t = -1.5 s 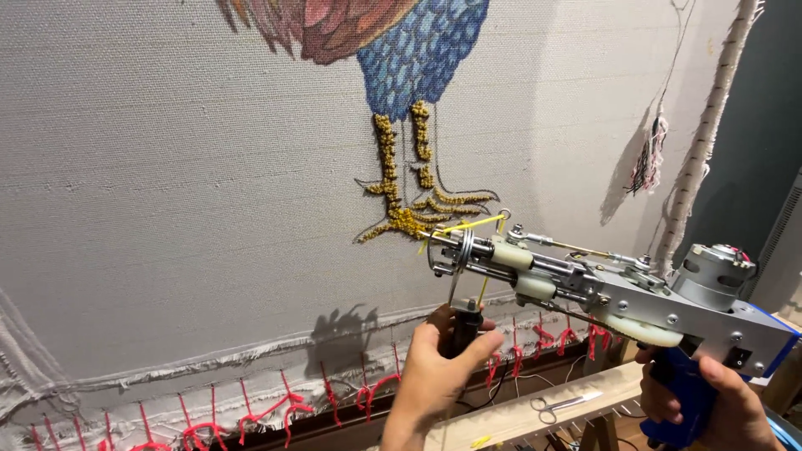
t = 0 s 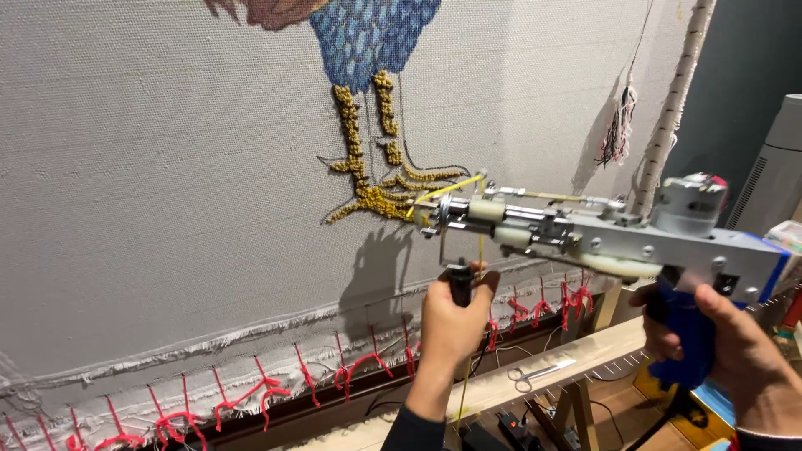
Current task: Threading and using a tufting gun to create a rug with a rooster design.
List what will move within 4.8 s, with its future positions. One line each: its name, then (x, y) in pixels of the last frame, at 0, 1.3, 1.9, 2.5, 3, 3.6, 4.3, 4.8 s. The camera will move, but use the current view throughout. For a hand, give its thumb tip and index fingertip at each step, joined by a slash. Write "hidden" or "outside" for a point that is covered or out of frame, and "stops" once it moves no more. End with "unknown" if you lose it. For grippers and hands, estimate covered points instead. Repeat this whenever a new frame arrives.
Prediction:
tufting gun threaded with yellow yarn: (623, 248) (675, 256) (673, 252) (633, 258) (609, 264) (598, 259) (585, 253) (643, 264)
left hand: (491, 281)/(484, 271) (536, 270)/(528, 285) (531, 264)/(528, 279) (505, 251)/(500, 257) (496, 245)/(487, 246) (492, 242)/(485, 238) (488, 235)/(488, 231) (517, 258)/(522, 251)
right hand: (700, 292)/(640, 304) (752, 311)/(694, 317) (749, 309)/(694, 314) (659, 322)/(655, 307) (629, 347)/(645, 310) (637, 351)/(651, 313) (625, 335)/(651, 297) unknown

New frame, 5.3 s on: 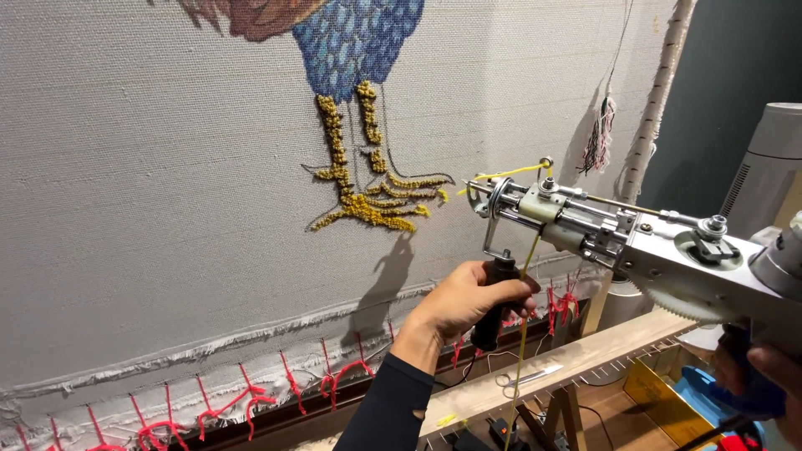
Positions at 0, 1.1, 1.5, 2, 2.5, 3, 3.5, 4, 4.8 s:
tufting gun threaded with yellow yarn: (670, 261) (669, 248) (660, 258) (659, 258) (650, 260) (639, 260) (627, 257) (614, 256) (581, 270)
left hand: (525, 285)/(532, 287) (466, 234)/(466, 230) (526, 279)/(531, 277) (525, 294)/(517, 296) (511, 301)/(505, 298) (506, 305)/(503, 305) (529, 298)/(501, 285) (520, 276)/(505, 276) (492, 253)/(482, 250)
right hand: (800, 348)/(762, 344) (746, 323)/(684, 314) (732, 330)/(674, 317) (729, 329)/(674, 316) (716, 329)/(672, 321) (710, 332)/(666, 322) (695, 327)/(661, 322) (672, 326)/(647, 315) (613, 348)/(622, 312)

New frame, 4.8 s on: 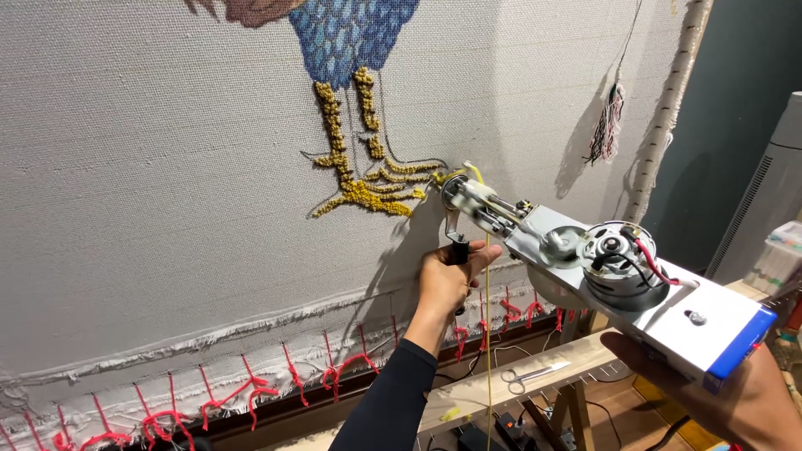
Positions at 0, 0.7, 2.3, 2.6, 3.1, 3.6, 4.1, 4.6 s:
tufting gun threaded with yellow yarn: (589, 272) (571, 275) (675, 250) (678, 242) (697, 222) (696, 225) (674, 247) (638, 257)
left hand: (496, 252)/(487, 249) (492, 247)/(485, 244) (536, 275)/(543, 267) (472, 222)/(459, 219) (439, 192)/(431, 189) (440, 196)/(429, 195) (492, 237)/(494, 240) (512, 290)/(518, 287)

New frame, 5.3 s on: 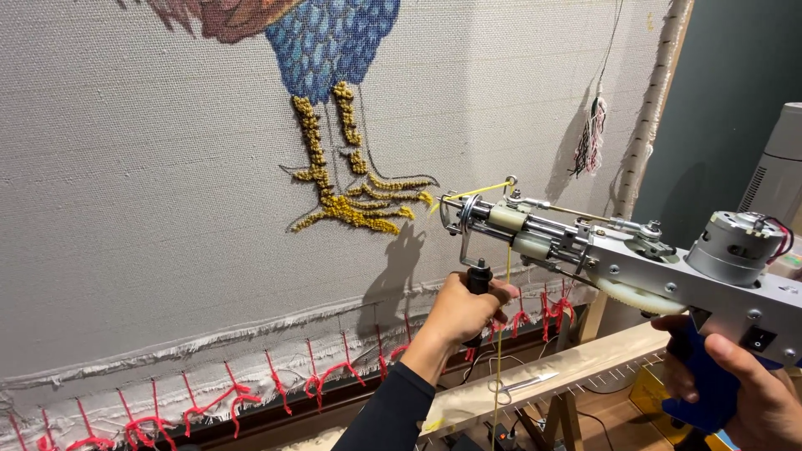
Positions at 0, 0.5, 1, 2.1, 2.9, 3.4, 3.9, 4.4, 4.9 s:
tufting gun threaded with yellow yarn: (642, 268) (632, 265) (625, 262) (566, 275) (563, 266) (570, 267) (634, 276) (668, 250) (639, 253)
left hand: (509, 290)/(512, 292) (511, 290)/(505, 301) (520, 291)/(505, 300) (481, 252)/(473, 249) (481, 246)/(475, 244) (482, 247)/(477, 246) (517, 271)/(509, 276) (539, 277)/(524, 280) (509, 281)/(518, 277)
right hand: (707, 335)/(663, 330) (701, 331)/(663, 328) (695, 332)/(662, 327) (603, 375)/(632, 313) (607, 363)/(621, 322) unknown

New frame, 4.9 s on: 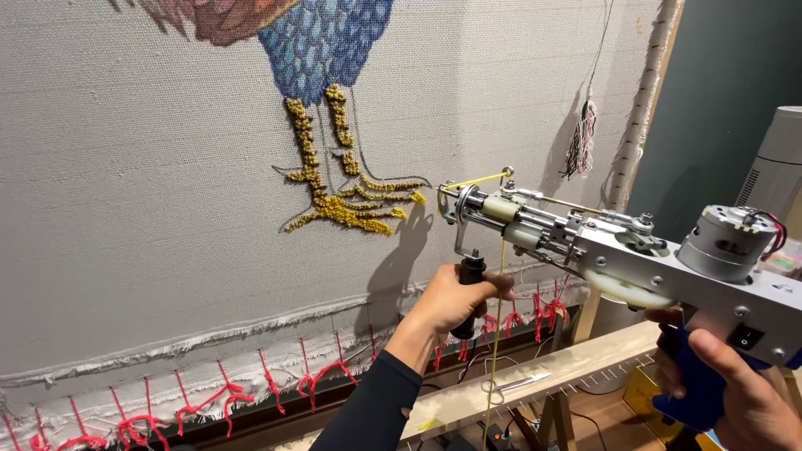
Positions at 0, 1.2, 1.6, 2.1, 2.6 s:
tufting gun threaded with yellow yarn: (629, 261) (621, 267) (600, 280) (562, 274) (566, 267)
left hand: (500, 288)/(508, 284) (521, 289)/(508, 292) (496, 263)/(489, 265) (475, 245)/(462, 269) (475, 242)/(477, 248)
right hand: (693, 331)/(659, 323) (678, 342)/(662, 323) (621, 365)/(633, 327) (574, 360)/(596, 336) (579, 354)/(598, 318)

